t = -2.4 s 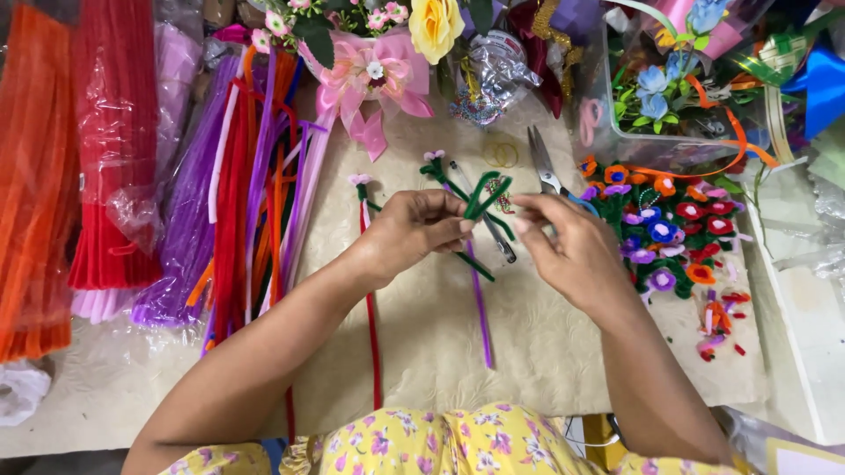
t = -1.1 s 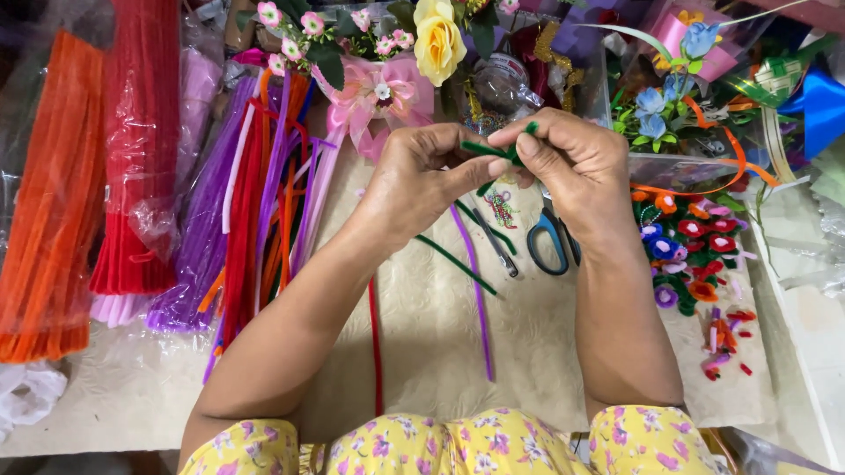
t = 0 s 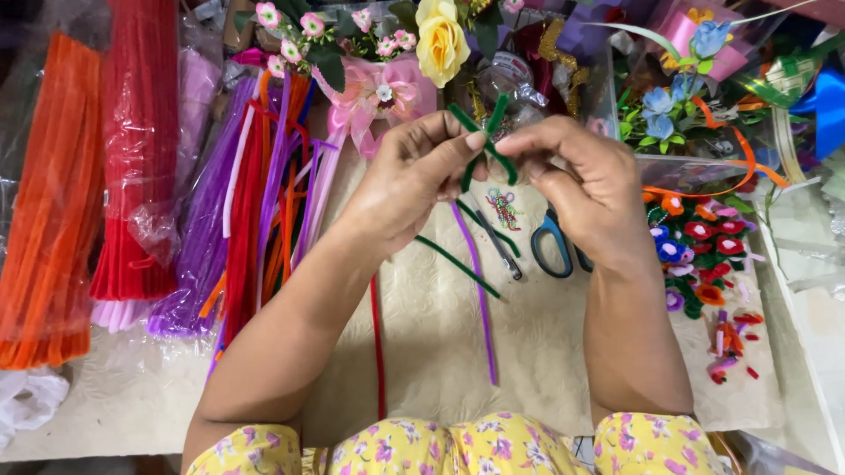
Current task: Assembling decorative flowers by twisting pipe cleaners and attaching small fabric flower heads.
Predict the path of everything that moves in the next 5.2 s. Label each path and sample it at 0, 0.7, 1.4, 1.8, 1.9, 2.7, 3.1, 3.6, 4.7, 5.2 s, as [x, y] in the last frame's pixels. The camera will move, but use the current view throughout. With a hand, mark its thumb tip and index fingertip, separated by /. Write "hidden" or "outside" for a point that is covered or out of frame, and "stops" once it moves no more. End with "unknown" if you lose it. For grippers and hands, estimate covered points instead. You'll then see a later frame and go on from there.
short folded green pipe cleaner: [485, 142] [491, 144] [494, 153] [492, 157] [492, 160] [522, 176] [516, 178] [520, 182] [517, 167] [519, 167]
left hand: [481, 138]/[472, 154] [493, 148]/[478, 150] [480, 172]/[464, 185] [480, 177]/[462, 188] [482, 179]/[464, 191] [536, 203]/[532, 135] [521, 200]/[522, 154] [506, 204]/[493, 230] [503, 183]/[506, 179] [500, 173]/[505, 183]
right hand: [530, 162]/[504, 150] [502, 163]/[509, 169] [500, 154]/[501, 162] [499, 161]/[500, 159] [496, 164]/[494, 153] [533, 152]/[531, 162] [522, 156]/[527, 170] [525, 156]/[530, 171] [524, 149]/[524, 159] [542, 130]/[532, 149]

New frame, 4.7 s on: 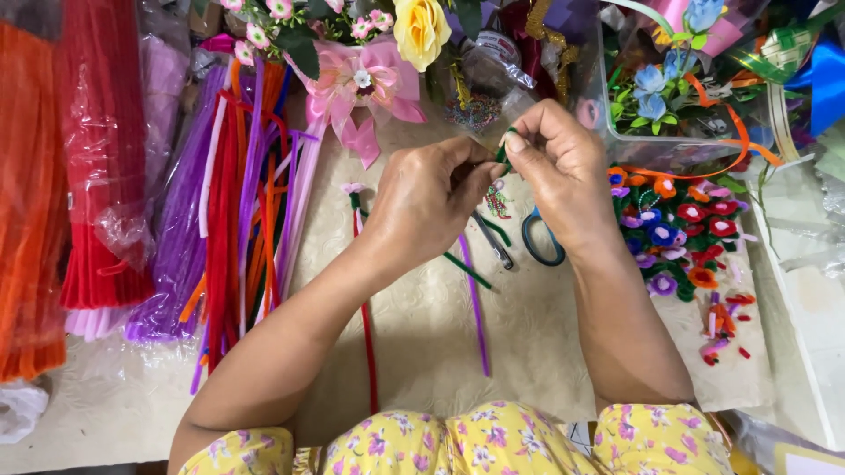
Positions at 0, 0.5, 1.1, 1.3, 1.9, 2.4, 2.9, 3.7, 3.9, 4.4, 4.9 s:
short folded green pipe cleaner: [503, 154] [505, 155] [513, 167] [526, 178] [525, 153] [519, 155] [476, 198] [419, 227] [414, 217] [417, 224] [413, 244]
left hand: [489, 172]/[492, 168] [485, 162]/[490, 172] [503, 188]/[504, 195] [510, 197]/[517, 181] [506, 168]/[501, 161] [506, 169]/[511, 167] [470, 214]/[479, 206] [419, 221]/[419, 219] [415, 217]/[413, 211] [414, 222]/[416, 217] [424, 243]/[422, 231]
right hand: [510, 135]/[510, 146] [528, 115]/[518, 135] [513, 180]/[499, 154] [530, 172]/[530, 163] [533, 142]/[531, 144] [514, 150]/[509, 141] [478, 183]/[486, 191] [439, 218]/[432, 224] [412, 249]/[423, 249] [434, 234]/[433, 246] [437, 233]/[430, 216]

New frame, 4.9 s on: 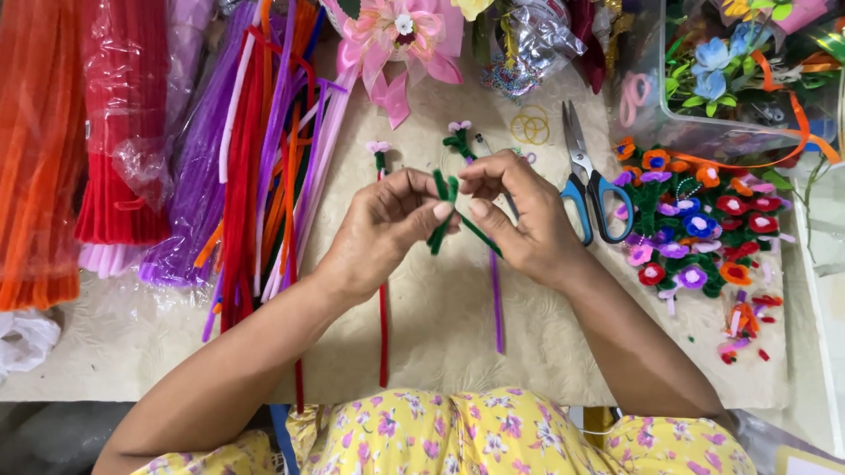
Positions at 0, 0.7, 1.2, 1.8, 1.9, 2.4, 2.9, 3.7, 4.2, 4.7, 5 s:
short folded green pipe cleaner: [445, 208] [451, 234] [459, 222] [456, 222] [456, 219] [458, 215] [457, 226] [453, 204] [451, 203] [448, 207] [449, 223]
left hand: [457, 208]/[455, 196] [442, 238]/[443, 214] [447, 238]/[452, 228] [438, 237]/[436, 237] [438, 237]/[435, 235] [452, 225]/[450, 211] [448, 230]/[452, 237] [440, 222]/[445, 213] [437, 214]/[438, 205] [438, 224]/[435, 175] [438, 216]/[452, 197]
right hand: [472, 198]/[465, 180] [459, 235]/[443, 219] [456, 222]/[457, 212] [448, 228]/[454, 225] [449, 224]/[456, 225] [468, 208]/[463, 207] [457, 221]/[460, 218] [458, 209]/[460, 216] [459, 199]/[461, 213] [448, 208]/[455, 216] [443, 220]/[451, 221]

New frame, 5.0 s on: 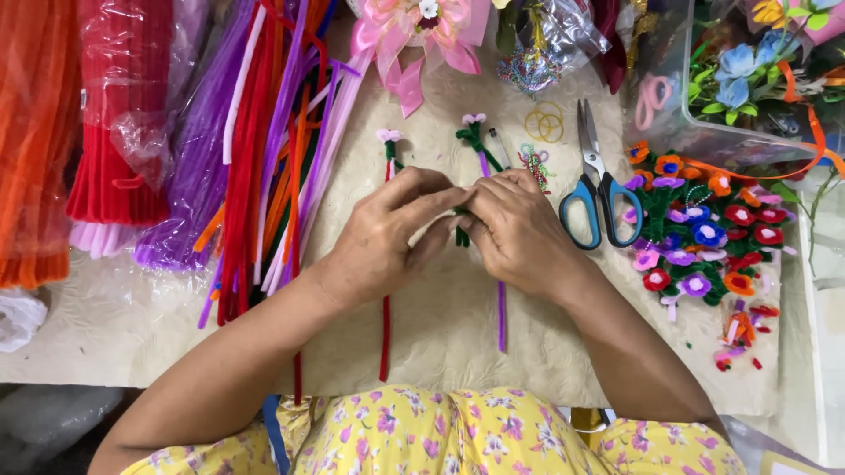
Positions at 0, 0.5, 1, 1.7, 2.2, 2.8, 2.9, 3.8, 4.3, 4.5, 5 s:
short folded green pipe cleaner: [462, 219] [472, 217] [472, 218] [452, 199] [447, 205] [446, 193] [445, 191] [440, 198] [441, 196] [439, 196] [443, 186]
left hand: [453, 211]/[470, 193] [460, 216]/[460, 218] [463, 220]/[458, 225] [441, 200]/[451, 180] [443, 191]/[447, 180] [447, 187]/[447, 174] [447, 187]/[447, 174] [443, 183]/[445, 173] [441, 184]/[439, 179] [442, 185]/[442, 180] [451, 192]/[455, 175]
right hand: [455, 215]/[462, 216] [478, 193]/[470, 216] [474, 191]/[470, 217] [468, 195]/[477, 225] [445, 208]/[454, 230] [451, 194]/[439, 220] [452, 194]/[439, 210] [443, 197]/[442, 211] [450, 197]/[445, 217] [446, 198]/[447, 221] [445, 207]/[447, 233]

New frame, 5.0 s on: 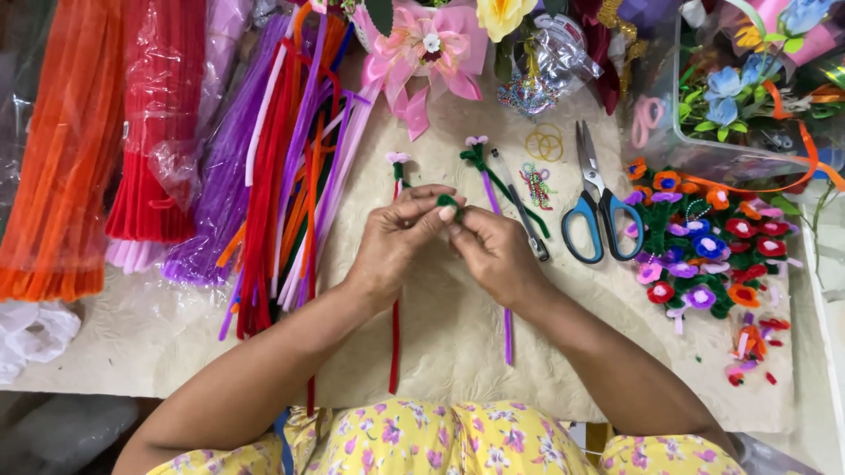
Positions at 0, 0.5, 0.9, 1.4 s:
short folded green pipe cleaner: [448, 203] [459, 220] stops
left hand: [455, 208]/[458, 193] [462, 238]/[470, 229] [454, 233]/[466, 221] [452, 228]/[458, 218]
right hand: [450, 223]/[452, 248] [457, 219]/[447, 211] [461, 211]/[463, 212] [464, 214]/[464, 206]

